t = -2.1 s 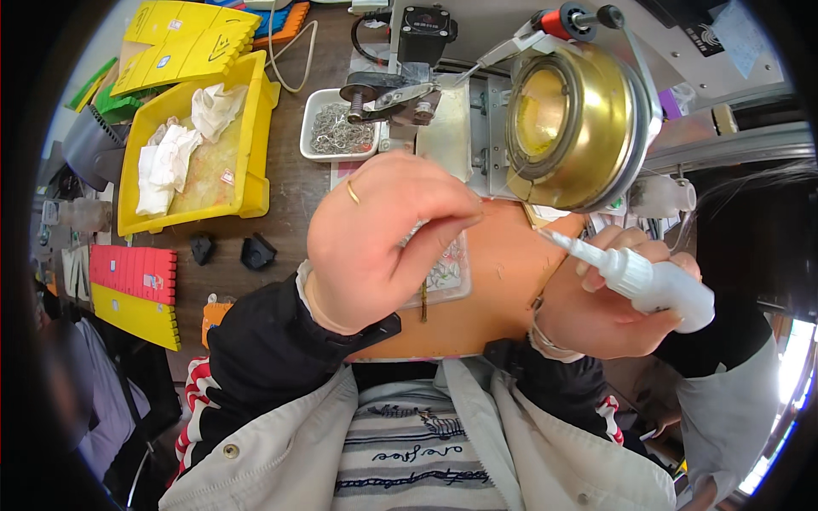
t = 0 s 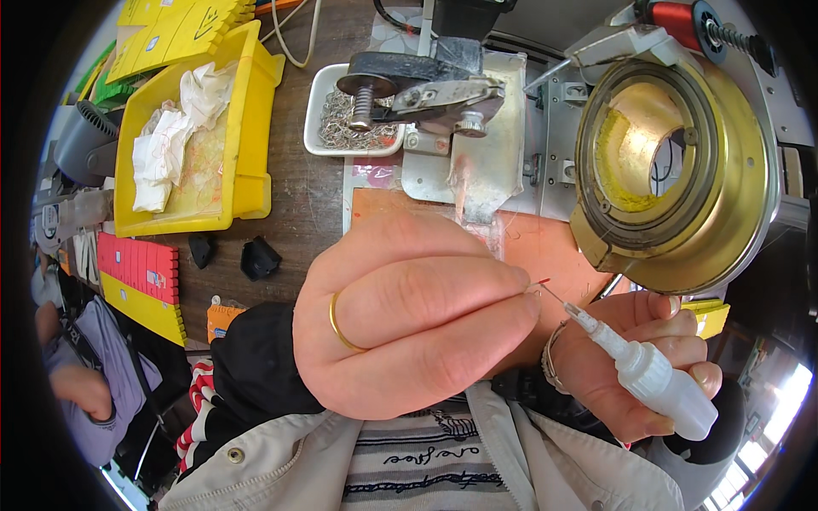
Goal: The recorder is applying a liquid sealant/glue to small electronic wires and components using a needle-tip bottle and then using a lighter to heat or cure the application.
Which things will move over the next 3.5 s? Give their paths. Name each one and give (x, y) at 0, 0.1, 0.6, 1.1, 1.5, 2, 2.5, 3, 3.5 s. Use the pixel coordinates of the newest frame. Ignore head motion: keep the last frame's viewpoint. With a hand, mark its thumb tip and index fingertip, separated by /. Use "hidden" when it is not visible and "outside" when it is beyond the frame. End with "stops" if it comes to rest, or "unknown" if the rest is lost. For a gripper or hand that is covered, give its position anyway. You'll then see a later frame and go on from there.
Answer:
white needle-tip glue bottle: (654, 381) (654, 380) (655, 380) (668, 373) (646, 469) (492, 285) (461, 288) (460, 295) (467, 297)
small red-tipped metal wire piece: hidden hidden (542, 282) (521, 255) (503, 231) (505, 210) (512, 204) (489, 205) (488, 187)
right hand: (648, 457)/(691, 383) (656, 456)/(677, 383) (658, 453)/(677, 383) (680, 429)/(713, 366) (600, 469)/(653, 428) (469, 317)/(514, 267) (436, 304)/(477, 265) (467, 315)/(497, 279) (697, 286)/(700, 284)

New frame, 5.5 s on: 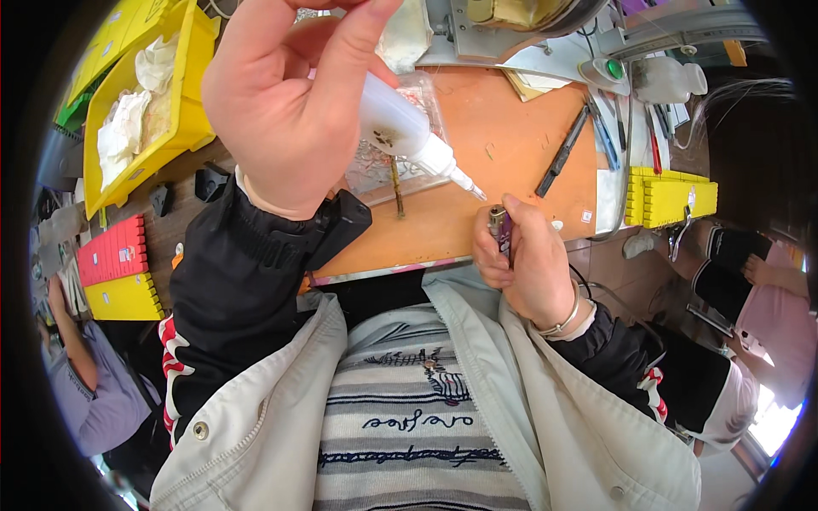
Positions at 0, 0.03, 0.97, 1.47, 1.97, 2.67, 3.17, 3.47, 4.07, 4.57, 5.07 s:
purple lighter: (502, 234) (502, 234) (502, 232) (501, 231) (503, 230) (505, 228) (504, 229) (506, 227) (504, 229) (576, 216) (640, 223)
left hand: (360, 16)/outside (360, 16)/outside (364, 15)/outside (371, 18)/outside (371, 18)/outside (374, 18)/outside (376, 6)/outside (383, 4)/outside (378, 7)/outside (360, 15)/outside (359, 11)/outside

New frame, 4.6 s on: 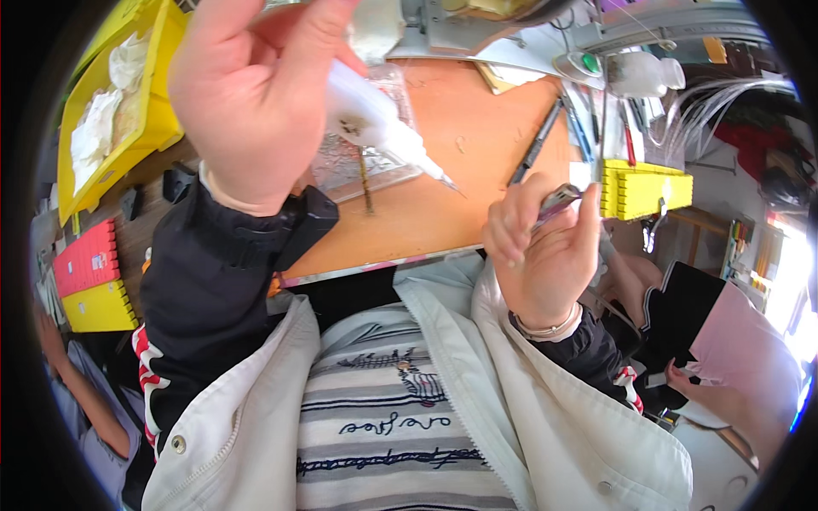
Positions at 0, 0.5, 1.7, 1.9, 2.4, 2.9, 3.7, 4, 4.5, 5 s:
purple lighter: (550, 208) (617, 213) (577, 235) (574, 236) (499, 226) (488, 223) (487, 224) (486, 220) (590, 186) (667, 102)
left hand: (332, 4)/outside (331, 1)/outside (325, 8)/outside (324, 6)/outside outside outside outside (347, 8)/outside (347, 21)/(341, 4) (338, 5)/outside
right hand: (586, 178)/(527, 226) (684, 208)/(649, 131) (606, 206)/(550, 248) (604, 207)/(548, 249) (508, 188)/(488, 242) (493, 181)/(475, 239) (492, 180)/(482, 243) (496, 174)/(478, 240) (627, 163)/(575, 146) (666, 107)/(665, 95)

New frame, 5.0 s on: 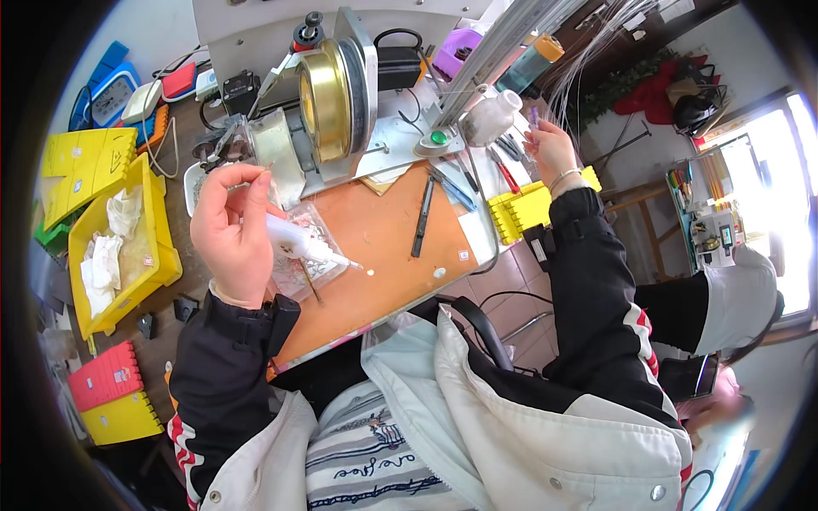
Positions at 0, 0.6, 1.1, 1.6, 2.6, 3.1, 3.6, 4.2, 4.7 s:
white needle-tip glue bottle: (300, 243) (302, 246) (298, 243) (332, 228) (492, 166) (513, 181) (511, 182) (463, 163) (405, 171)
small red-tipped metal wire piece: hidden hidden (275, 166) (289, 170) (294, 181) (295, 181) (289, 180) (287, 179) (300, 188)
left hand: (261, 177)/(259, 174) (264, 189)/(258, 180) (269, 180)/(260, 170) (284, 189)/(276, 180) (274, 185)/(285, 192) (278, 190)/(291, 197) (285, 193)/(278, 194) (274, 197)/(273, 184) (281, 216)/(283, 195)
right hand: (532, 127)/(530, 118) (552, 127)/(560, 109) (367, 229)/(359, 200) (350, 245)/(345, 218) (501, 182)/(493, 149) (514, 202)/(510, 163) (517, 217)/(508, 163) (476, 182)/(468, 125) (421, 197)/(406, 139)

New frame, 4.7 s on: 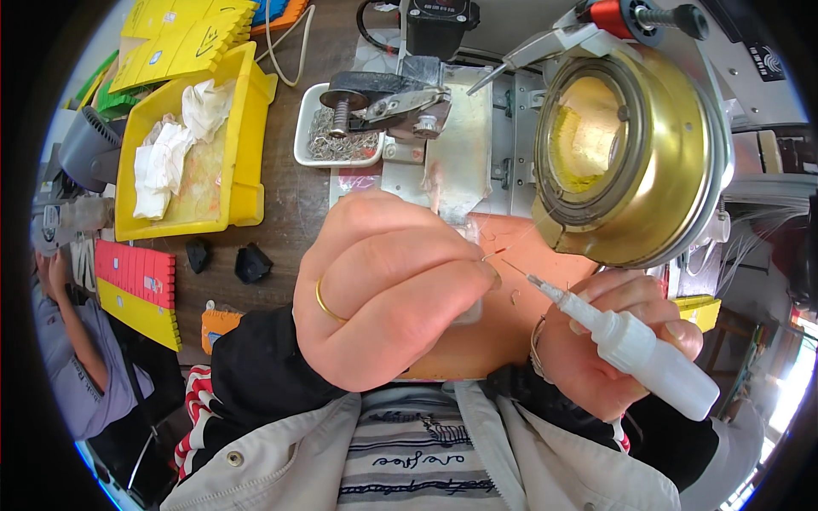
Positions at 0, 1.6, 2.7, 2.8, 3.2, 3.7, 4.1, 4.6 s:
white needle-tip glue bottle: (643, 356) (643, 354) (647, 353) (647, 353) (648, 354) (643, 352) (644, 353) (694, 326)
left hand: (441, 260)/(470, 273) (476, 282)/(479, 277) (490, 282)/(491, 276) (491, 280)/(493, 274) (490, 295)/(492, 270) (494, 297)/(490, 271) (488, 290)/(490, 272) (454, 243)/(474, 254)
right hand: (632, 399)/(674, 322) (582, 405)/(693, 328) (609, 420)/(691, 330) (609, 421)/(691, 328) (650, 407)/(679, 328) (644, 412)/(668, 327) (642, 422)/(666, 327) (687, 387)/(732, 304)

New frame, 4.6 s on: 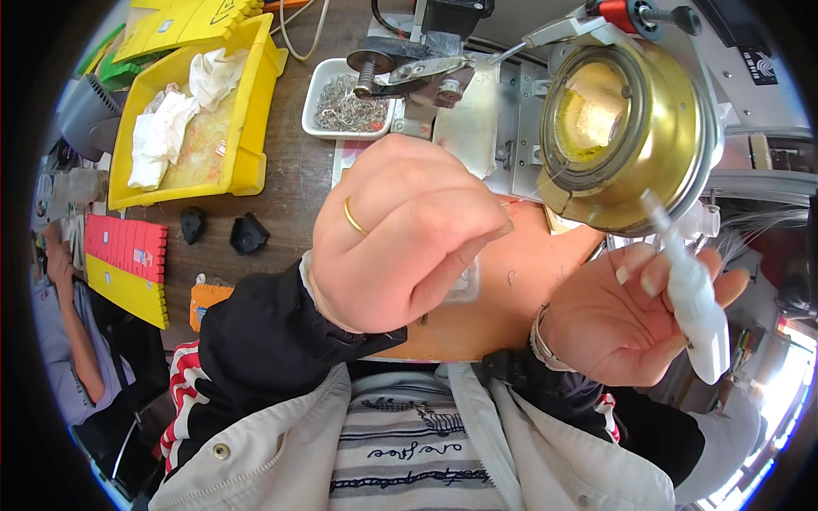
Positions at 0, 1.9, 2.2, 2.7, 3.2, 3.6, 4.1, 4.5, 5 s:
white needle-tip glue bottle: (693, 301) (660, 335) (659, 332) (658, 334) (662, 327) (663, 328) (664, 326) (691, 312) (750, 345)
small red-tipped metal wire piece: hidden (514, 227) (516, 226) (515, 225) (520, 220) (518, 220) (523, 218) (521, 207) (517, 194)
left hand: (463, 212)/(488, 218) (481, 252)/(492, 239) (484, 254)/(494, 239) (485, 255)/(494, 240) (499, 251)/(502, 227) (497, 254)/(501, 229) (499, 248)/(504, 229) (477, 219)/(505, 216) (472, 203)/(496, 208)
right hand: (688, 361)/(728, 280) (694, 405)/(707, 322) (686, 421)/(700, 316) (700, 398)/(705, 326) (702, 387)/(710, 324) (696, 410)/(702, 323) (697, 412)/(698, 321) (706, 401)/(724, 291) (775, 397)/(779, 273)

